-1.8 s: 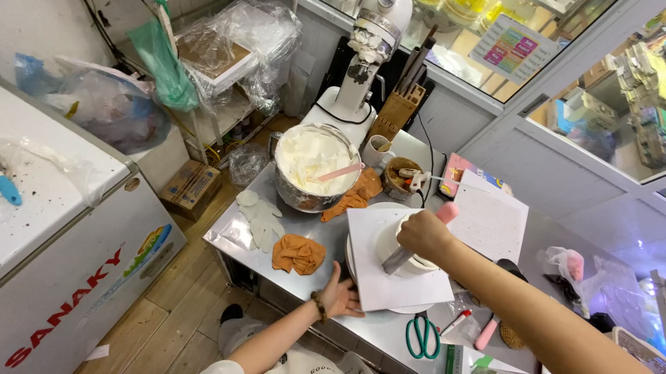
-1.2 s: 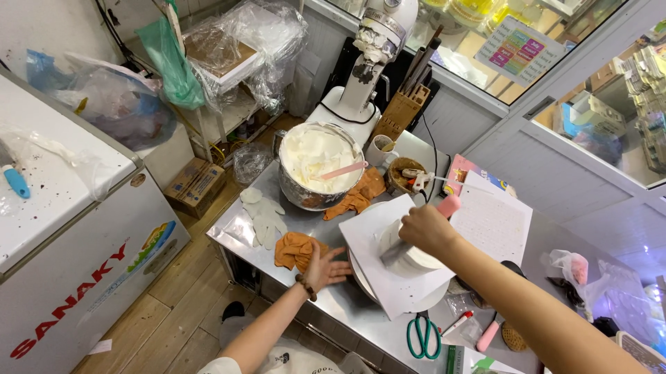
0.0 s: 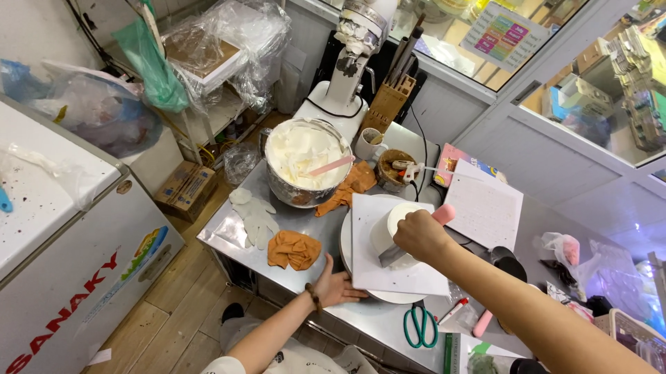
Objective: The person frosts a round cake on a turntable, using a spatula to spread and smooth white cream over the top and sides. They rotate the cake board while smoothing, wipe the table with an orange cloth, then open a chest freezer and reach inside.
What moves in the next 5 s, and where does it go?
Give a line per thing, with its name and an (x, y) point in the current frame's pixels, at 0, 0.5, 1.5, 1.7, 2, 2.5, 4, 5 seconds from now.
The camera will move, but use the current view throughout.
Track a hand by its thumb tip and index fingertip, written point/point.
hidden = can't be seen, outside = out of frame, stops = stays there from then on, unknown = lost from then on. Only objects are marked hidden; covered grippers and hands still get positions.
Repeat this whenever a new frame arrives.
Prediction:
left hand: (322, 250)/(359, 269) (308, 246)/(335, 255) (303, 238)/(331, 240) (308, 233)/(333, 234) (313, 240)/(337, 247) (318, 240)/(331, 242) (303, 230)/(330, 232) (320, 235)/(342, 252)

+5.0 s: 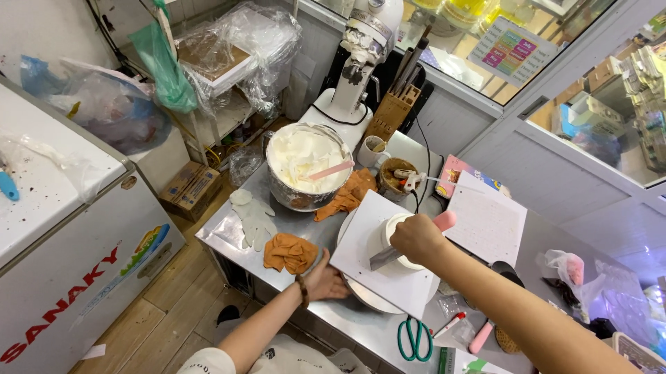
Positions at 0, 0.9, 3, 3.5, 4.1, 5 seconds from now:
long metal icing spatula with pink handle: (402, 246) (406, 254) (449, 312) (442, 288) (453, 277) (429, 268)
left hand: (320, 240)/(341, 258) (288, 237)/(318, 233) (308, 254)/(335, 268) (323, 273)/(349, 286) (309, 252)/(333, 259) (307, 246)/(329, 250)
right hand: (414, 244)/(415, 247) (416, 250)/(417, 251) (448, 340)/(450, 323) (442, 312)/(445, 293) (456, 296)/(460, 280) (440, 288)/(438, 273)

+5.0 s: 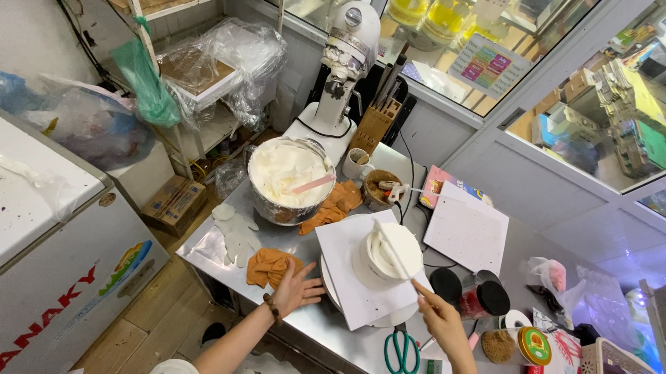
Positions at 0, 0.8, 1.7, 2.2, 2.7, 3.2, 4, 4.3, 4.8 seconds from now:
long metal icing spatula with pink handle: (411, 279) (435, 318) (415, 311) (411, 312) stops
left hand: (289, 259)/(312, 263) (281, 257)/(313, 261) (305, 268)/(332, 284) (288, 254)/(320, 261) (292, 260)/(318, 271) (305, 268)/(333, 286) (293, 257)/(324, 267) (286, 250)/(319, 255) (285, 252)/(319, 256)
right hand: (422, 299)/(421, 284) (435, 343)/(439, 324) (419, 341)/(423, 321) (414, 338)/(418, 321) (411, 344)/(415, 325) stops

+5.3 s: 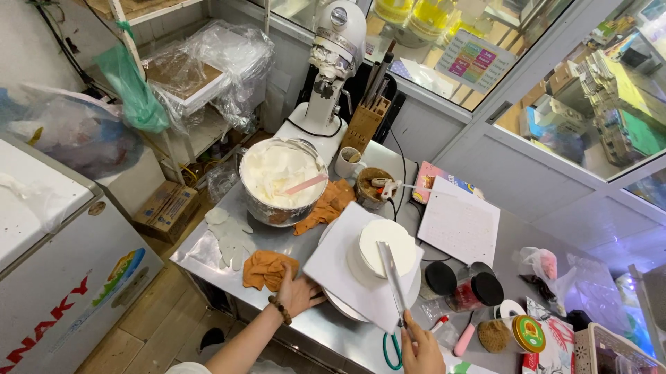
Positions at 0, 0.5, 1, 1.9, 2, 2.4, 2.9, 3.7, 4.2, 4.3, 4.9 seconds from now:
long metal icing spatula with pink handle: (401, 306) (375, 299) (307, 245) (298, 256) (296, 258) (295, 204) (340, 280) (306, 194) (341, 182) (345, 173) (351, 203)
round white cake turntable: (367, 270) (368, 268) (366, 266) (360, 257) stops
left hand: (282, 260)/(314, 266) (284, 260)/(319, 268) (290, 277)/(330, 293) (261, 295)/(271, 314) (265, 304)/(265, 322) (248, 293)/(254, 307) (212, 239)/(208, 214) (216, 238)/(215, 216) stops
right hand: (403, 333)/(408, 314) (381, 330)/(384, 307) (308, 272)/(313, 248) unknown

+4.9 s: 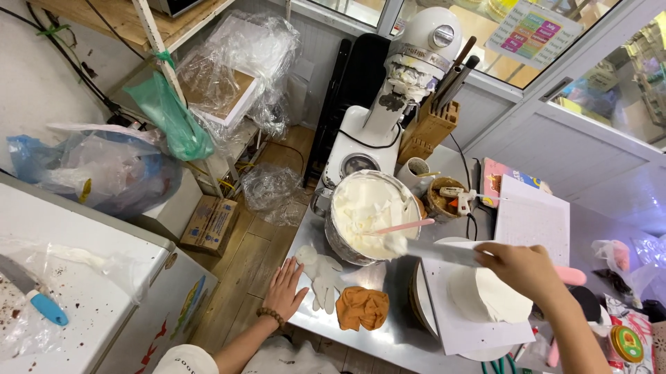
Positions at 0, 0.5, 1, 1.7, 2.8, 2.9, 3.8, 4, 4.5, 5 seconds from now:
long metal icing spatula with pink handle: (477, 258) (435, 264) (574, 314) (501, 284) (496, 279) (498, 279) (511, 294) (507, 277) (511, 294) (514, 306)
square white cake board: (475, 298) (475, 298) (475, 298) (483, 300) (481, 301) (482, 301) (485, 303) (489, 305) (483, 302) (479, 299)
round white cake turntable: (469, 299) (469, 299) (469, 299) (479, 304) (479, 308) (481, 308) (481, 305) (483, 305) (480, 302) (478, 304)
left hand: (306, 286)/(300, 261) (307, 286)/(301, 262) (339, 305)/(340, 282) (457, 350)/(442, 333) (398, 318)/(432, 322) (403, 320)/(439, 324) (405, 312)/(436, 320) (411, 315)/(442, 325) (385, 297)/(408, 287) (379, 293)/(400, 278)
right hand: (478, 259)/(478, 253) (441, 265)/(438, 258) (597, 342)/(575, 314) (508, 284)/(507, 285) (507, 278)/(504, 277) (506, 279)/(506, 277) (515, 295)/(514, 294) (516, 279)/(518, 280) (526, 294)/(527, 295) (522, 305)/(525, 305)

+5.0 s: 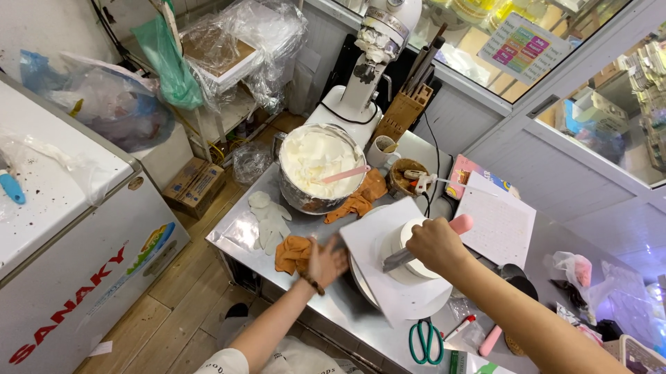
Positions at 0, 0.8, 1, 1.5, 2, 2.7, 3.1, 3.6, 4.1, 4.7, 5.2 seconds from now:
long metal icing spatula with pink handle: (417, 250) (419, 254) (419, 257) (441, 216) (344, 183) (339, 190) (441, 223) (416, 220) (410, 208) (411, 210) (417, 244)
round white frosted cake: (416, 251) (414, 246) (413, 248) (416, 253) (413, 243) (401, 231) (398, 222) (398, 222) (397, 227) (399, 227) (404, 229)
square white cake board: (404, 260) (404, 263) (404, 264) (398, 265) (390, 247) (380, 240) (377, 227) (377, 225) (376, 232) (378, 230) (386, 236)
round white cake turntable: (401, 263) (400, 263) (398, 264) (394, 265) (385, 249) (375, 238) (374, 228) (374, 227) (375, 233) (378, 233) (383, 240)
left hand: (309, 237)/(338, 236) (317, 238)/(346, 245) (303, 237)/(333, 233) (321, 244)/(355, 264) (324, 246)/(356, 269) (317, 237)/(344, 263) (315, 212)/(342, 238) (310, 214)/(341, 237) (319, 239)/(346, 274) (323, 240)/(353, 279) (312, 222)/(343, 240)
right hand: (425, 249)/(427, 250) (428, 255)/(427, 255) (428, 257)/(428, 258) (417, 226)/(403, 212) (352, 188)/(346, 178) (351, 207)/(349, 200) (440, 231)/(438, 222) (429, 221)/(429, 222) (422, 204)/(421, 206) (422, 212)/(423, 213) (430, 240)/(432, 241)

